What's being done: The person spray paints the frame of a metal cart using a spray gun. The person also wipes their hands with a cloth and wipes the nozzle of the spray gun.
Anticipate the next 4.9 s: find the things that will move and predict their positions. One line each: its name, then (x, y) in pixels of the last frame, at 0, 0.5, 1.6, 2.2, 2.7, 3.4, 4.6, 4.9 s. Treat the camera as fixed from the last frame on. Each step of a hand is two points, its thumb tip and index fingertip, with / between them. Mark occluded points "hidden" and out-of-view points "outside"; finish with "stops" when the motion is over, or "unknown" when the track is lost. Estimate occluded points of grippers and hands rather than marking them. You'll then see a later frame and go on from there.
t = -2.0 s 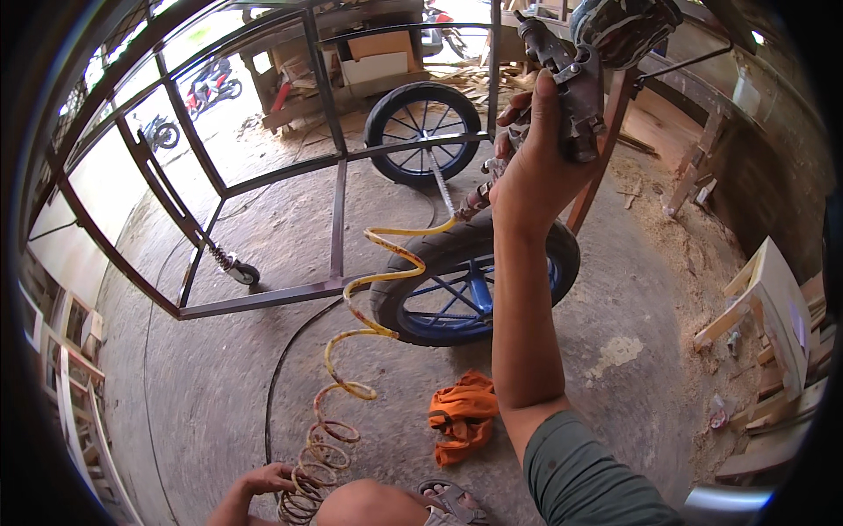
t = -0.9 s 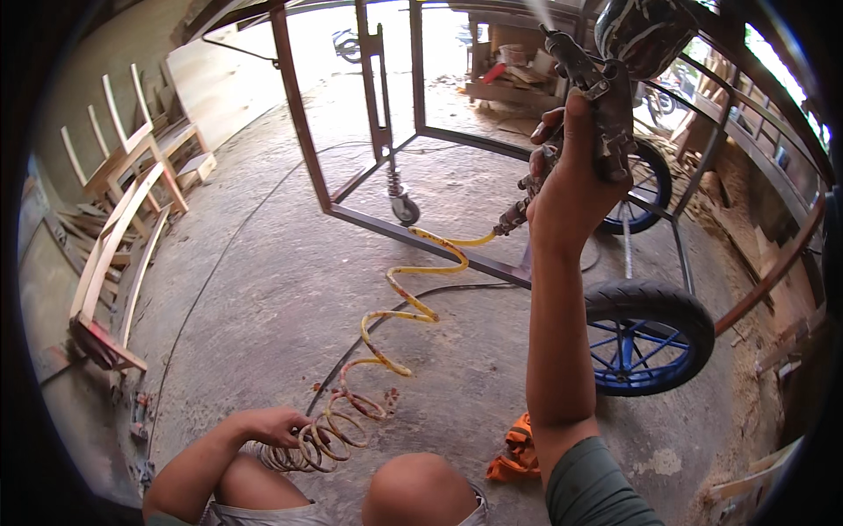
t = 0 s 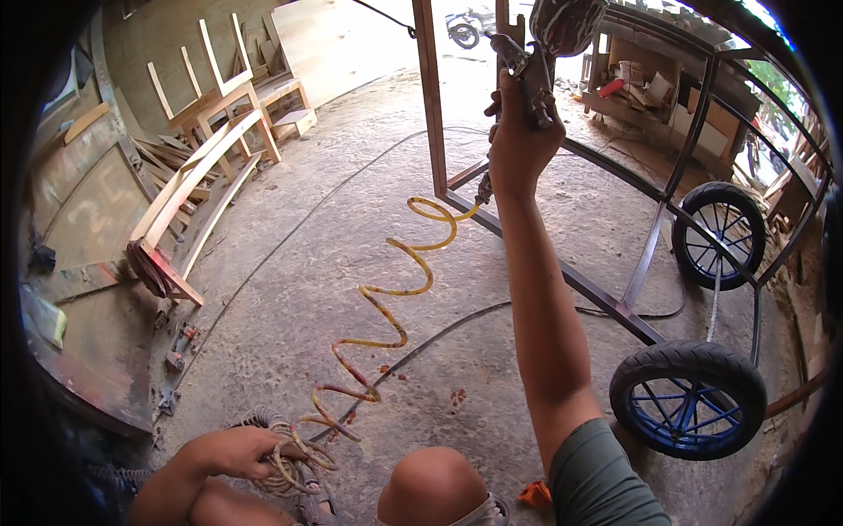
metal spray gun with paint cup: (536, 72) (674, 123) (778, 256) (762, 213) (762, 188) (778, 195) (693, 143) (707, 139)
yellow coiled air hose: (375, 322) (429, 326) (508, 346) (433, 272) (500, 266) (489, 282) (554, 202) (557, 190)
left hand: (270, 475)/(305, 458) (292, 465)/(331, 452) (341, 391)/(382, 391) (330, 260)/(356, 263) (384, 289)/(402, 289) (405, 315)/(407, 310) (386, 296)/(414, 288) (376, 298)/(410, 287)
right hand: (503, 76)/(505, 85) (645, 120)/(639, 123) (760, 252)/(759, 242) (731, 207)/(728, 207) (742, 181)/(744, 180) (772, 197)/(760, 187) (731, 105)/(723, 108) (726, 100)/(724, 104)

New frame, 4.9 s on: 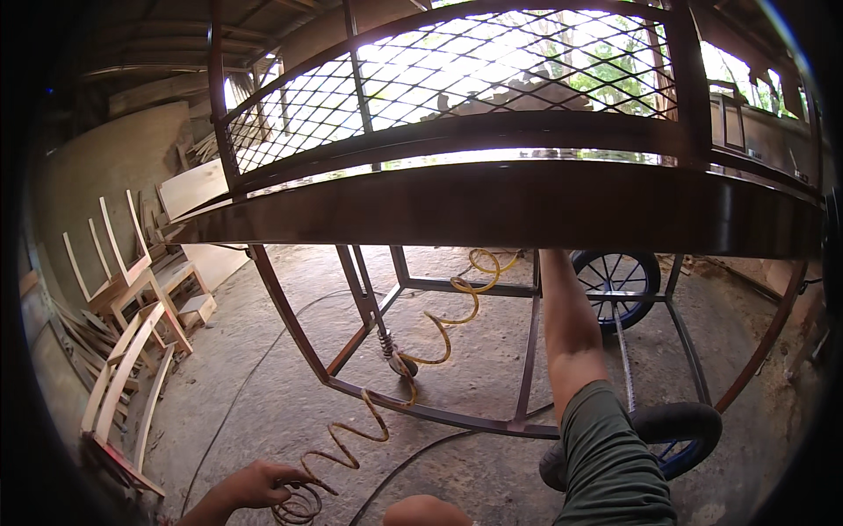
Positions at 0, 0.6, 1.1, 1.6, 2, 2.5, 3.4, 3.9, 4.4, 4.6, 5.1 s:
metal spray gun with paint cup: (541, 235) (574, 207) (586, 277) (591, 287) (574, 227) (575, 175) (571, 256) (570, 274) (566, 245) (571, 219) (577, 182)
yellow coiled air hose: (402, 368) (381, 408) (377, 441) (383, 444) (398, 428) (415, 411) (411, 439) (423, 440) (426, 432) (426, 426) (435, 402)
left hand: (288, 494)/(309, 481) (286, 500)/(305, 488) (283, 508)/(302, 496) (285, 503)/(305, 494) (306, 495)/(322, 479) (326, 494)/(344, 479) (314, 479)/(332, 477) (319, 476)/(337, 475) (315, 476)/(334, 473) (313, 476)/(334, 471) (321, 473)/(342, 467)
right hand: (552, 179)/(551, 185) (557, 210)/(546, 221) (572, 291)/(567, 288) (578, 295)/(570, 294) (556, 230)/(551, 238) (556, 181)/(559, 193) (556, 268)/(563, 268) (557, 289)/(566, 292) (547, 253)/(554, 255) (552, 229)/(559, 238) (558, 192)/(563, 204)

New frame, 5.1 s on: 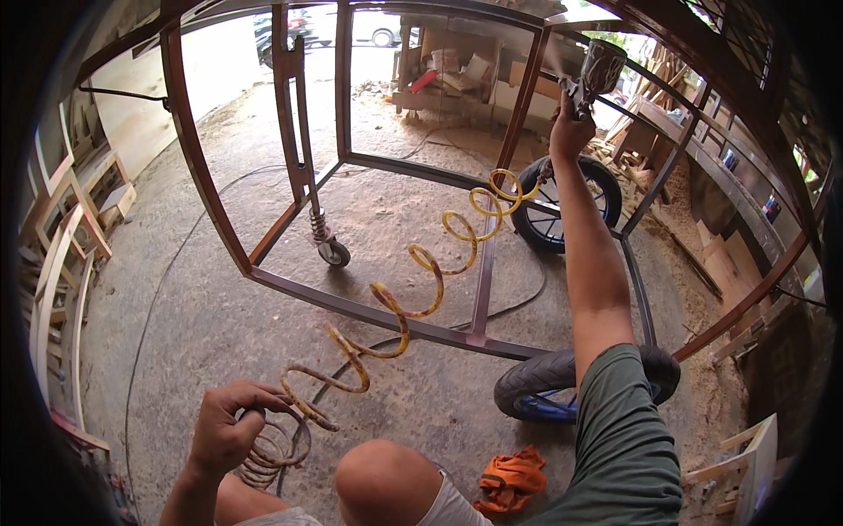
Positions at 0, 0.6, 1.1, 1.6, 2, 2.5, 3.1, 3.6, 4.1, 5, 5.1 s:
metal spray gun with paint cup: (584, 89) (578, 81) (606, 115) (663, 148) (689, 168) (696, 168) (621, 124) (528, 102) (530, 36) (436, 12) (419, 9)
yellow coiled air hose: (395, 309) (396, 302) (426, 309) (478, 309) (507, 310) (468, 343) (420, 339) (325, 317) (396, 277) (324, 246) (314, 245)
left hand: (254, 420)/(279, 408) (259, 410)/(285, 398) (271, 403)/(298, 392) (298, 384)/(328, 374) (316, 387)/(344, 379) (313, 398)/(340, 391) (266, 390)/(294, 380) (230, 370)/(250, 362) (334, 335)/(347, 334) (281, 337)/(291, 329) (277, 337)/(287, 329)
right hand: (560, 91)/(559, 105) (559, 86)/(559, 97) (587, 115)/(590, 123) (648, 145)/(649, 158) (676, 165)/(679, 178) (684, 165)/(685, 178) (613, 129)/(611, 140) (504, 108)/(505, 115) (509, 51)/(525, 62) (414, 24)/(428, 24) (400, 23)/(414, 23)

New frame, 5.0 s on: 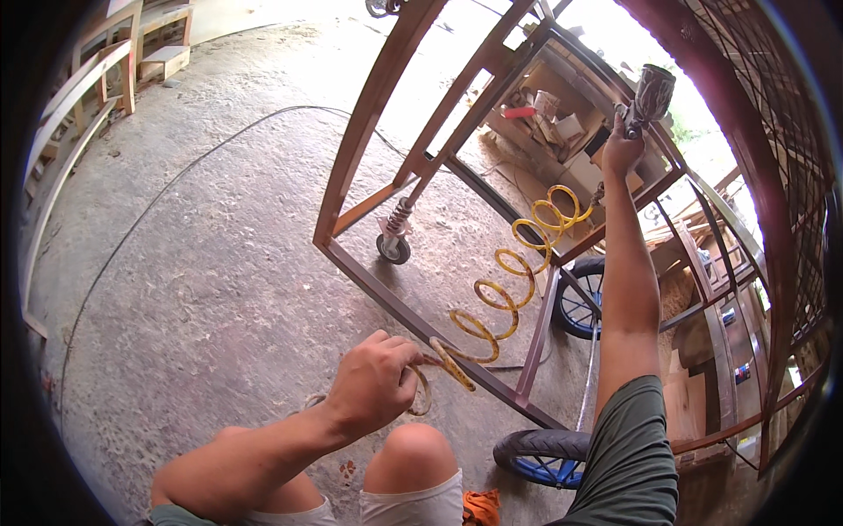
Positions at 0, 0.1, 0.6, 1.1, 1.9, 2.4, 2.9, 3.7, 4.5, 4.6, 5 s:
metal spray gun with paint cup: (637, 116) (627, 102) (582, 70) (539, 96) (496, 158) (476, 178) (490, 193) (434, 249) (445, 251) (453, 249) (466, 239)
yellow coiled air hose: (498, 300) (484, 292) (456, 268) (435, 270) (428, 298) (429, 309) (458, 342) (495, 380) stops
left hand: (403, 369)/(415, 363) (397, 366)/(409, 361) (373, 360)/(385, 352) (361, 359)/(375, 348) (358, 362)/(376, 350) (358, 364)/(377, 353) (383, 372)/(410, 361) (434, 400)/(454, 388) (434, 399)/(456, 387) (432, 399)/(456, 387) (427, 398)/(455, 387)
right hand: (615, 111)/(621, 116) (606, 101)/(612, 107) (563, 70)/(563, 81) (523, 98)/(531, 101) (478, 163)/(485, 163) (462, 188)/(470, 187) (473, 217)/(477, 210) (435, 274)/(437, 265) (442, 274)/(445, 263) (446, 271)/(449, 260) (455, 259)/(460, 247)

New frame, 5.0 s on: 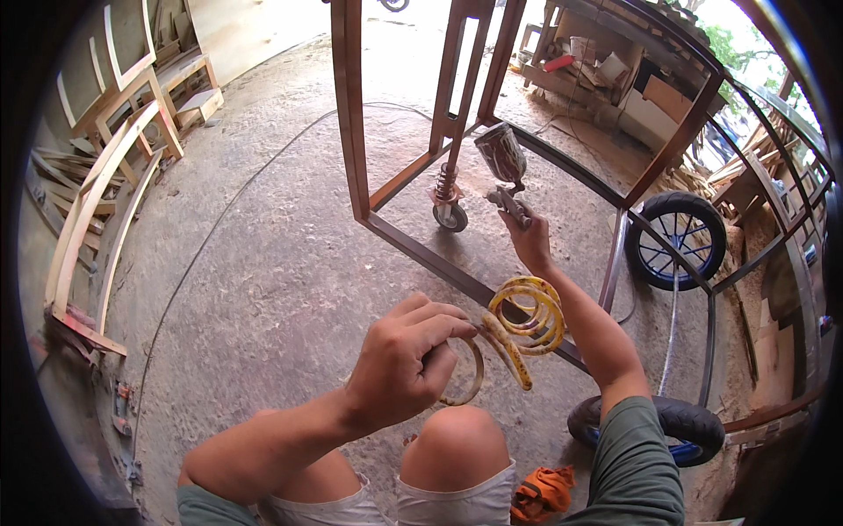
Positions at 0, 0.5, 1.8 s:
metal spray gun with paint cup: (510, 191) (542, 123) (551, 108)
yellow coiled air hose: (516, 325) (502, 296) (501, 309)
left hand: (434, 347)/(466, 335) (408, 331)/(438, 315) (404, 341)/(433, 327)
right hand: (502, 213)/(506, 200) (533, 146)/(536, 141) (534, 133)/(537, 126)

